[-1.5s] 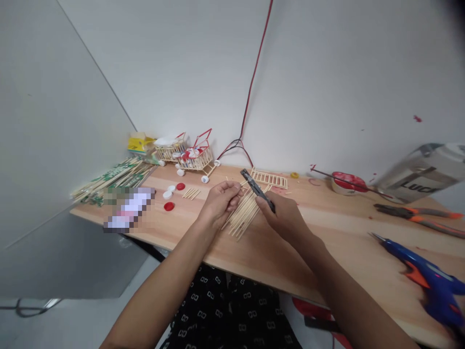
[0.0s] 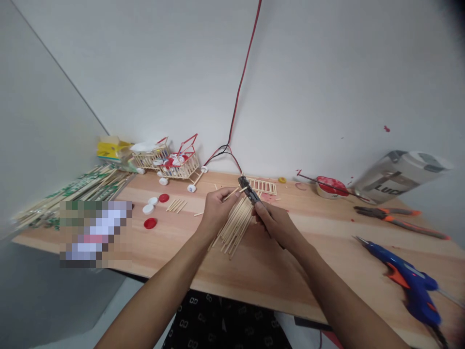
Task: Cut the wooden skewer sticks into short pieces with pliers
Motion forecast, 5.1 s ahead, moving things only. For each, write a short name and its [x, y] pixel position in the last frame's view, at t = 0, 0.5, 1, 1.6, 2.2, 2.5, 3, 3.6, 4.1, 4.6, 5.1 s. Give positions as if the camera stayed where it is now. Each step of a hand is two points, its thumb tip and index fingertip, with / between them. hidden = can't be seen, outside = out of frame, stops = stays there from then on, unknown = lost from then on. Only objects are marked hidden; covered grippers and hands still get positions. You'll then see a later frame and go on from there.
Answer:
left hand: [242, 194]/[244, 193] [239, 195]/[244, 194] [238, 196]/[245, 194] [235, 199]/[245, 194] [236, 198]/[243, 196] [237, 198]/[243, 196] [237, 196]/[242, 196] [238, 193]/[237, 206] [239, 196]/[243, 201] stops

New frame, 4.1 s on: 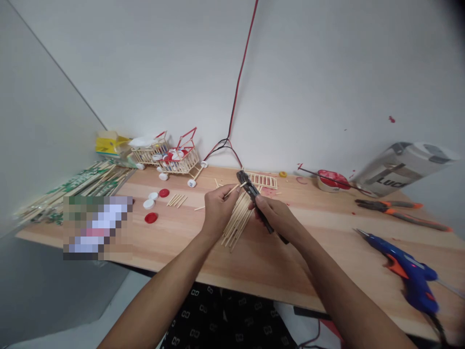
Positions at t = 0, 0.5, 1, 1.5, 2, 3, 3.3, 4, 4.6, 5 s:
black cutting pliers: [254, 195] [252, 193] [250, 191] [250, 190] [276, 187] [254, 190] [254, 190] [277, 185] [268, 188] [278, 187]
short wooden skewer piece: [232, 190] [233, 190] [233, 190] [232, 190] [248, 189] [231, 191] [231, 191] [252, 194] [253, 205] [258, 204]
left hand: [240, 189]/[244, 194] [239, 191]/[244, 194] [239, 191]/[244, 194] [238, 189]/[243, 193] [246, 188]/[250, 195] [242, 187]/[242, 200] [243, 187]/[242, 199] [252, 192]/[254, 200] [259, 202]/[262, 223] [258, 205]/[267, 218]
right hand: [257, 197]/[251, 211] [256, 198]/[256, 216] [255, 199]/[258, 218] [255, 199]/[256, 216] [260, 192]/[256, 194] [251, 202]/[259, 200] [251, 203]/[259, 201] [262, 193]/[259, 195] [256, 203]/[253, 200] [265, 197]/[265, 199]

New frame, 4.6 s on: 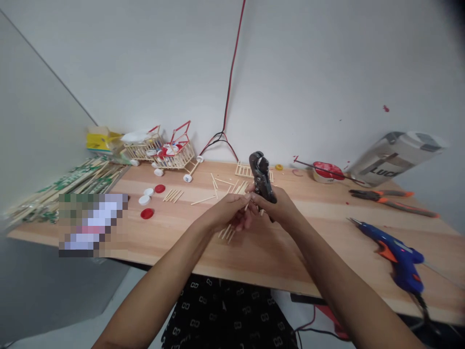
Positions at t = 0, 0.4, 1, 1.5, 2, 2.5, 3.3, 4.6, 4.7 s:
black cutting pliers: [262, 180] [273, 178] [274, 176] [279, 177] [280, 176] [280, 176] [282, 175] [271, 179] [272, 179]
short wooden skewer piece: [248, 198] [253, 197] [254, 194] [257, 195] [260, 196] [261, 195] [257, 189] [255, 198] [256, 198]
left hand: [254, 194]/[257, 215] [252, 197]/[262, 210] [254, 199]/[256, 212] [257, 201]/[258, 216] [258, 202]/[263, 217] [261, 204]/[266, 216] [256, 196]/[259, 204] [262, 205]/[259, 215] [261, 205]/[259, 214]
right hand: [251, 195]/[248, 193] [259, 189]/[260, 191] [259, 190]/[256, 183] [265, 185]/[262, 185] [266, 183]/[264, 185] [265, 183]/[264, 186] [269, 180]/[262, 180] [256, 189]/[261, 199] [257, 188]/[261, 198]

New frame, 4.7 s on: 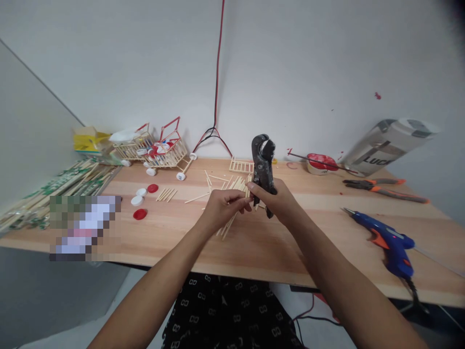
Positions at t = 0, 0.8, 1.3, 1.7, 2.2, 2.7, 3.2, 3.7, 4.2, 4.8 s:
short wooden skewer piece: [248, 193] [245, 191] [249, 194] [248, 192] [236, 190] [153, 192] hidden hidden hidden hidden
thin wooden skewer piece: [197, 198] [197, 198] [197, 198] [197, 198] [197, 198] [197, 198] [197, 198] [197, 198] [198, 198] [230, 184]
left hand: [253, 200]/[251, 209] [250, 196]/[250, 195] [250, 199]/[252, 203] [252, 199]/[250, 202] [249, 197]/[240, 194] [162, 191]/[159, 196] [151, 197]/[152, 198] [148, 197]/[150, 198] [185, 203]/[186, 206] [234, 189]/[226, 192]
right hand: [248, 183]/[253, 193] [250, 187]/[251, 188] [249, 186]/[253, 195] [248, 184]/[253, 194] [244, 189]/[249, 193] [252, 178]/[252, 184] [256, 175]/[256, 180] unknown

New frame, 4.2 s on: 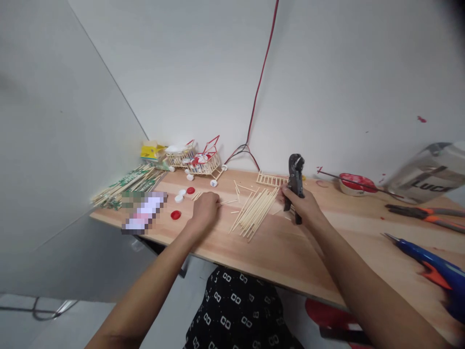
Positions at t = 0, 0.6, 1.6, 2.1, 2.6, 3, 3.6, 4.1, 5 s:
thin wooden skewer piece: [227, 203] [260, 192] [277, 197] [274, 199] [277, 196] [279, 194] [275, 195] [273, 194] [277, 196]
left hand: [218, 204]/[218, 207] [264, 195]/[257, 197] [274, 200]/[280, 210] [276, 200]/[277, 212] [279, 207]/[282, 216] [281, 203]/[285, 215] [279, 200]/[279, 212] [275, 198]/[277, 209] [278, 207]/[280, 215]
right hand: [282, 187]/[282, 191] [273, 187]/[271, 188] [278, 187]/[281, 198] [276, 189]/[280, 198] [279, 188]/[281, 200] [281, 187]/[282, 200] [274, 192]/[280, 202] [274, 193]/[276, 197] [277, 190]/[279, 201]

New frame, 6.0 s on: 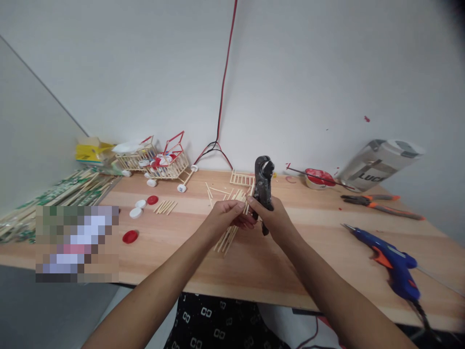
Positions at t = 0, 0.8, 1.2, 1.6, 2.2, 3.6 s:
black cutting pliers: [262, 191] [259, 191] [259, 194] [254, 200] [251, 202] [259, 199]
thin wooden skewer piece: [246, 202] [244, 202] [229, 192] [232, 190] [237, 194] hidden
left hand: [246, 203]/[251, 218] [252, 207]/[250, 220] [230, 194]/[231, 207] [229, 196]/[228, 209] [230, 203]/[230, 207] [240, 202]/[240, 202]
right hand: [247, 198]/[254, 208] [246, 199]/[250, 207] [255, 200]/[256, 211] [250, 206]/[253, 219] [249, 205]/[251, 218] [259, 202]/[267, 224]

